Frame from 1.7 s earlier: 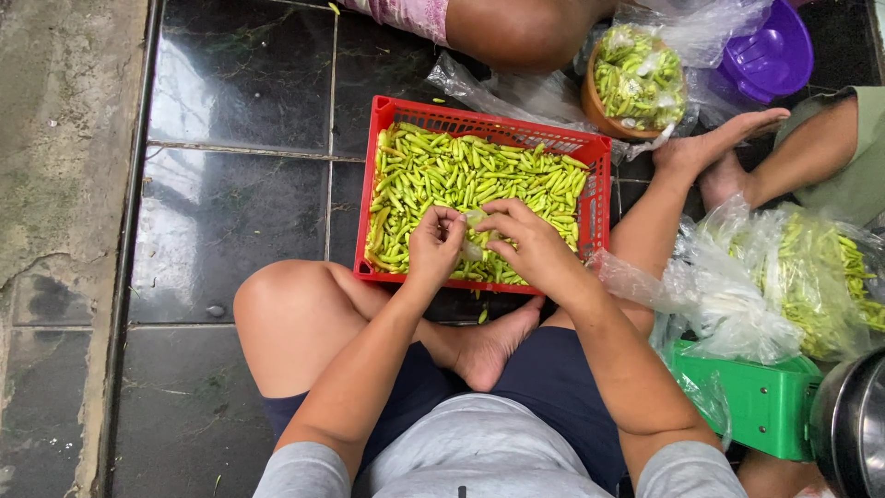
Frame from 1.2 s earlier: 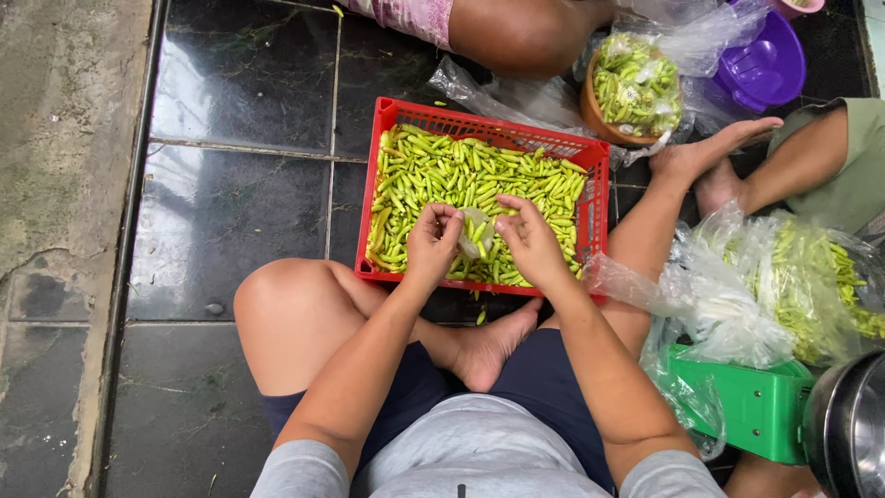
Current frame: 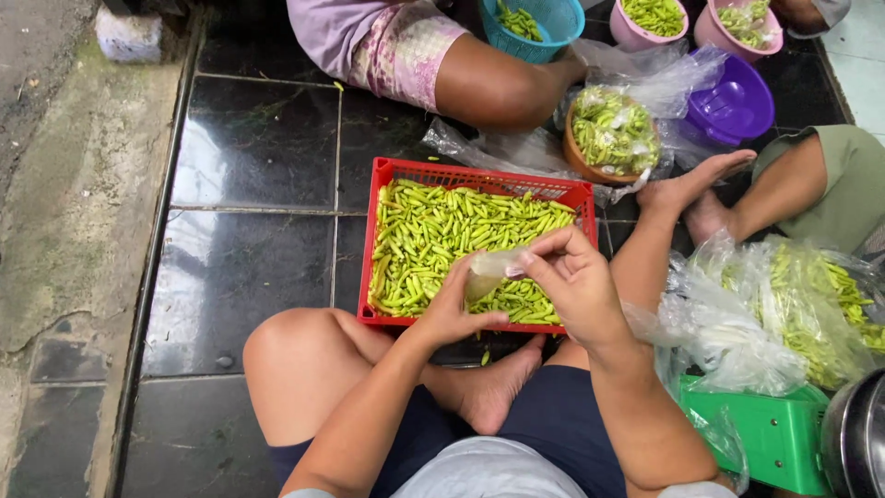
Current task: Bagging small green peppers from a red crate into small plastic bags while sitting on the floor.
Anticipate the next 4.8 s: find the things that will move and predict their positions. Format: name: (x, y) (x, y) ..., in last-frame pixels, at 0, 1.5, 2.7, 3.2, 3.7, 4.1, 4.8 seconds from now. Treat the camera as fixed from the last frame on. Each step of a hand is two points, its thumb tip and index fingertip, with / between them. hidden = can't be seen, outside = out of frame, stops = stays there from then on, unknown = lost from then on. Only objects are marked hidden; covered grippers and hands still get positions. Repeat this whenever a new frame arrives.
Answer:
small clear plastic bag of green peppers: (487, 274) (487, 272) (494, 317) (498, 310) (506, 301) (512, 308) (538, 356)
left hand: (511, 320)/(484, 249) (456, 267)/(486, 281) (473, 291)/(444, 260) (488, 308)/(482, 254) (496, 298)/(500, 283) (489, 304)/(487, 272) (489, 295)/(483, 257)
right hand: (524, 258)/(535, 250) (493, 287)/(471, 302) (483, 308)/(473, 303) (491, 305)/(506, 247) (495, 294)/(503, 290) (504, 327)/(504, 296) (535, 354)/(522, 338)

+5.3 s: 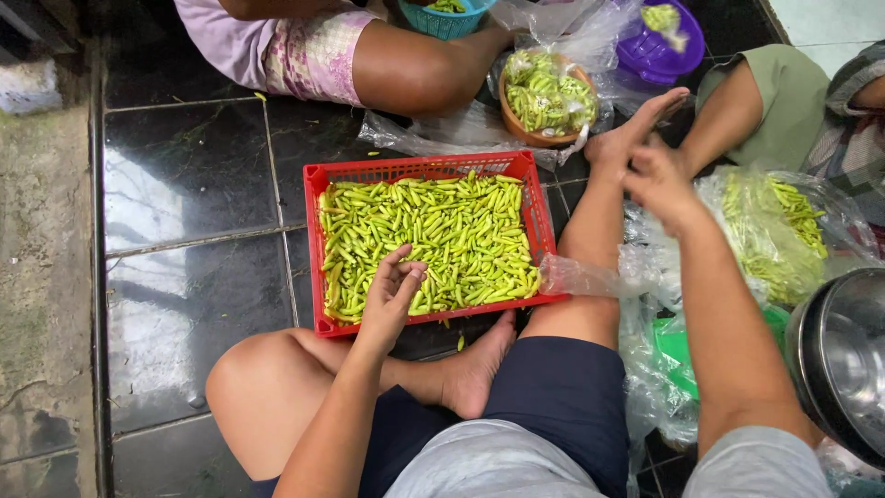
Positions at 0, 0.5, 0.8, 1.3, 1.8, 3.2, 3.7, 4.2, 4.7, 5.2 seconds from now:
small clear plastic bag of green peppers: (664, 22) (638, 49) stops
small clear plastic bag: (581, 278) (597, 312) (610, 325) (478, 299) (449, 291) (419, 267) (422, 268) (448, 272) (445, 285) (456, 284)
left hand: (418, 273)/(410, 246) (420, 273)/(414, 250) (434, 282)/(430, 259) (464, 311)/(461, 276) (398, 270)/(408, 242) (454, 299)/(433, 280) (452, 298)/(437, 296) (444, 296)/(432, 299) (442, 293)/(439, 292) (462, 321)/(446, 302)
right hand: (611, 169)/(631, 142) (587, 282)/(636, 264) (603, 286)/(625, 256) (493, 297)/(497, 262) (475, 279)/(484, 276) (463, 290)/(463, 288) (472, 289)/(476, 288) (483, 281)/(486, 282) (460, 307)/(466, 293) (467, 304)/(473, 298)

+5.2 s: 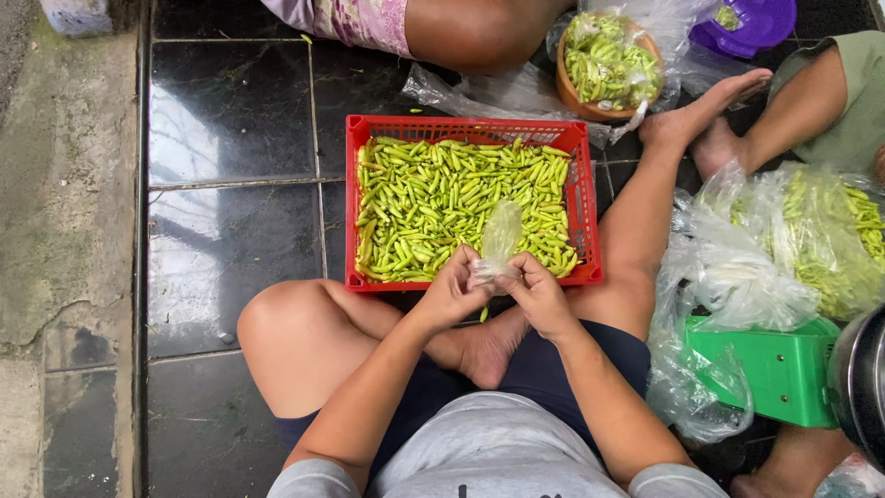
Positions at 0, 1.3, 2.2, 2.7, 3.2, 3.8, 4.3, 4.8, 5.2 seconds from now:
small clear plastic bag: (496, 252) (494, 267) (385, 218) (395, 216) (416, 223) (435, 226) (434, 231) (443, 235) (434, 226)
left hand: (493, 291)/(479, 270) (485, 275)/(481, 262) (422, 223)/(377, 193) (427, 222)/(384, 191) (439, 238)/(407, 202) (451, 243)/(426, 205) (452, 243)/(425, 208) (460, 246)/(429, 211) (453, 234)/(417, 198)
right hand: (500, 275)/(506, 270) (500, 278)/(504, 243) (452, 233)/(439, 209) (409, 279)/(419, 219) (444, 265)/(445, 243) (453, 224)/(447, 209) (446, 230)/(425, 211) (434, 282)/(444, 233) (445, 278)/(458, 238)

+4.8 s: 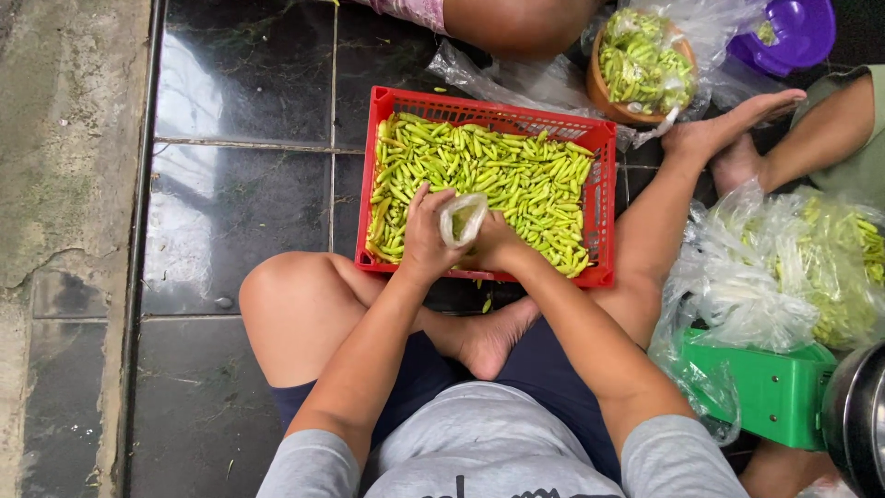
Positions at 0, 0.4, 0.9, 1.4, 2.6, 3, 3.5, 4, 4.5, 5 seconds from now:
small clear plastic bag: (462, 220) (454, 210) (459, 209) (455, 211) (448, 197) (451, 201) (444, 203) stops
left hand: (477, 234)/(451, 194) (472, 220)/(440, 178) (472, 226)/(448, 176) (472, 225)/(444, 174) (471, 216)/(446, 189) (468, 218)/(448, 192) (469, 219)/(448, 192) (466, 218)/(441, 188) (466, 219)/(440, 180) (461, 212)/(434, 174)
right hand: (443, 266)/(458, 218) (454, 264)/(470, 225) (505, 219)/(497, 200) (477, 215)/(458, 203) (472, 248)/(465, 214) (486, 243)/(480, 228) (457, 195)/(452, 181) (468, 199)/(455, 169) (459, 194)/(455, 201) (462, 191)/(460, 188)

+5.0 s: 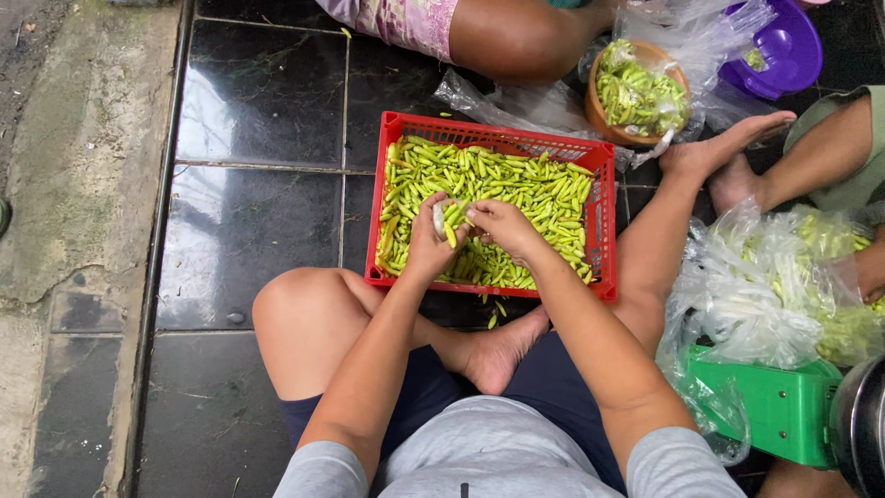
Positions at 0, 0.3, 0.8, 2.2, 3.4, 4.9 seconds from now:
small clear plastic bag: (449, 220) (460, 222) (481, 226) (525, 250) (525, 217) (514, 278)
left hand: (468, 230)/(441, 194) (476, 226)/(444, 192) (464, 225)/(452, 189) (497, 275)/(495, 251) (475, 231)/(478, 238) (490, 257)/(449, 200)
right hand: (468, 210)/(467, 208) (471, 216)/(473, 210) (483, 215)/(485, 205) (546, 205)/(543, 198) (495, 201)/(504, 205) (494, 251)/(491, 244)

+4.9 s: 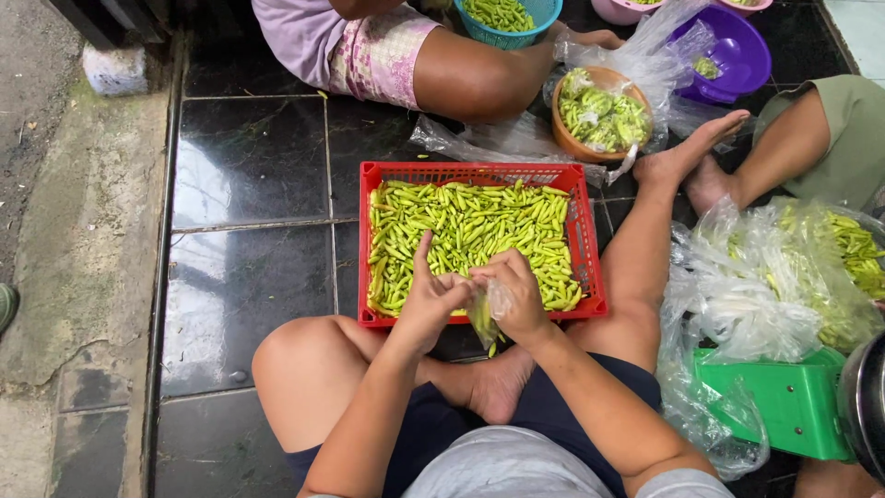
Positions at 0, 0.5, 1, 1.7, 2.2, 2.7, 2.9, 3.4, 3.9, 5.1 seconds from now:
small clear plastic bag: (485, 307) (481, 297) (494, 288) (488, 317) (512, 360) (766, 130) (781, 47) (746, 67) (746, 67) hidden
empty clear plastic bag: hidden hidden hidden hidden hidden hidden hidden hidden (563, 242) (458, 277)
left hand: (471, 287)/(427, 237) (469, 283)/(429, 231) (483, 289)/(478, 262) (479, 302)/(469, 257) (480, 305)/(478, 259) (451, 270)/(441, 244) (454, 271)/(447, 248) (458, 268)/(454, 247) (471, 281)/(468, 255) (488, 300)/(471, 293)
right hand: (474, 281)/(470, 275) (501, 285)/(482, 257) (484, 280)/(487, 275) (494, 337)/(477, 276) (504, 360)/(485, 333) (816, 121)/(754, 140) (732, 148)/(741, 148) (655, 338)/(649, 334) (577, 267)/(587, 265) (490, 290)/(489, 285)

